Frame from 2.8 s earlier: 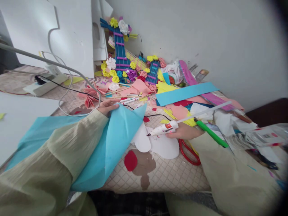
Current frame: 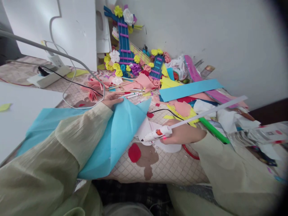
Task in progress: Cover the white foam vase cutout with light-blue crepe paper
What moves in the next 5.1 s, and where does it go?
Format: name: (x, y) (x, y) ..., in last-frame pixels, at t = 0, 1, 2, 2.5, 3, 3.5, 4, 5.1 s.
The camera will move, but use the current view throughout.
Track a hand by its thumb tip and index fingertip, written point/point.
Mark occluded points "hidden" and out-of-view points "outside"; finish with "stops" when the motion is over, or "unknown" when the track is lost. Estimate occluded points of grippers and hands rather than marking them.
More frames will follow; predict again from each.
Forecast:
light-blue crepe paper sheet: (107, 138) (107, 137) (107, 137) (109, 139) (110, 137) (110, 138) (110, 138) (96, 128)
white hot glue gun: (158, 134) (167, 137) (175, 133) (193, 102) (172, 99) (158, 97) (163, 98) (163, 98)
left hand: (125, 100)/(124, 95) (125, 100)/(124, 95) (125, 101)/(124, 95) (125, 100)/(124, 94) (126, 103)/(126, 97) (127, 106)/(128, 101) (132, 106)/(133, 99) (174, 152)/(186, 139)
right hand: (163, 139)/(167, 140) (171, 143)/(175, 144) (177, 139)/(182, 140) (189, 98)/(188, 103) unknown

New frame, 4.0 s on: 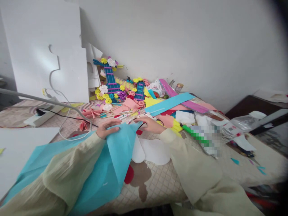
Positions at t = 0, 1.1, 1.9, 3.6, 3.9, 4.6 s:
light-blue crepe paper sheet: (104, 163) (90, 156) (88, 158) (95, 151) stops
thin wooden stick: hidden hidden hidden hidden (110, 117) (141, 136)
left hand: (119, 129)/(121, 122) (161, 164)/(169, 149) (162, 169)/(169, 161) (118, 156)/(125, 148) stops
right hand: (142, 128)/(135, 123) (143, 124)/(143, 120) (167, 118)/(166, 115) unknown

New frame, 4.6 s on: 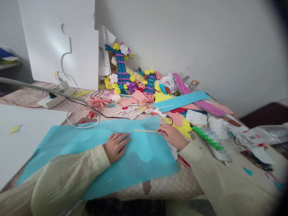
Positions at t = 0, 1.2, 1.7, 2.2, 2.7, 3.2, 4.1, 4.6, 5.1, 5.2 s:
thin wooden stick: (148, 131) (158, 135) (159, 138) (226, 131) (220, 135) (208, 142) (156, 146) (152, 156) (149, 176) (147, 184)
green utility knife: (207, 138) (207, 138) (207, 138) (207, 138) (207, 138) (200, 138) (199, 142) stops
right hand: (160, 132)/(158, 135) (167, 132)/(165, 134) (169, 136)/(166, 139) (230, 141)/(223, 141) (224, 143)/(222, 144) (204, 144)/(210, 145) (164, 143)/(163, 145) (161, 151)/(159, 154) (154, 178)/(154, 168) (153, 177)/(152, 170)

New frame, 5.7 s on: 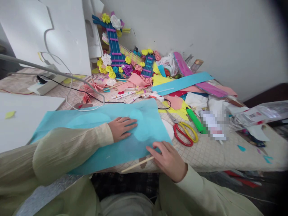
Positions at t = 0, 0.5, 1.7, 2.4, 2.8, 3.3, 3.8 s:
thin wooden stick: (144, 161) (144, 152) (148, 130) (143, 132) (145, 129) (149, 133) (150, 136)
left hand: (131, 134)/(137, 126) (133, 132)/(137, 126) (134, 143)/(136, 127) (135, 143)/(137, 127) (131, 142)/(137, 134) (133, 146)/(140, 140) (135, 145)/(141, 140)
right hand: (155, 154)/(148, 149) (149, 148)/(144, 143) (157, 132)/(151, 132) (140, 141)/(136, 130) (140, 141)/(136, 128) (145, 149)/(140, 137) (148, 156)/(143, 144)

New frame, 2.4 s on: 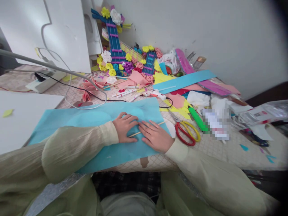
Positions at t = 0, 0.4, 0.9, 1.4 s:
thin wooden stick: (145, 130) (146, 127) (151, 131) (152, 133)
left hand: (137, 141)/(139, 125) (133, 139)/(139, 132) (135, 144)/(142, 138) (137, 143)/(142, 138)
right hand: (142, 139)/(138, 127) (142, 138)/(138, 126) (147, 146)/(142, 134) (150, 154)/(144, 141)

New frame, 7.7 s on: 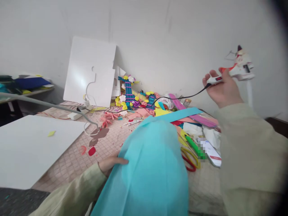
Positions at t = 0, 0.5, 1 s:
light-blue crepe paper sheet: (148, 168) (131, 158) (135, 158)
white hot glue gun: (239, 70) (212, 95) (205, 94)
white foam vase cutout: (148, 162) (132, 152) (134, 158)
left hand: (130, 163)/(134, 152) (119, 151)/(122, 143) (111, 164)/(116, 150)
right hand: (220, 72)/(219, 72) (192, 99)/(192, 98) (193, 94)/(196, 97)

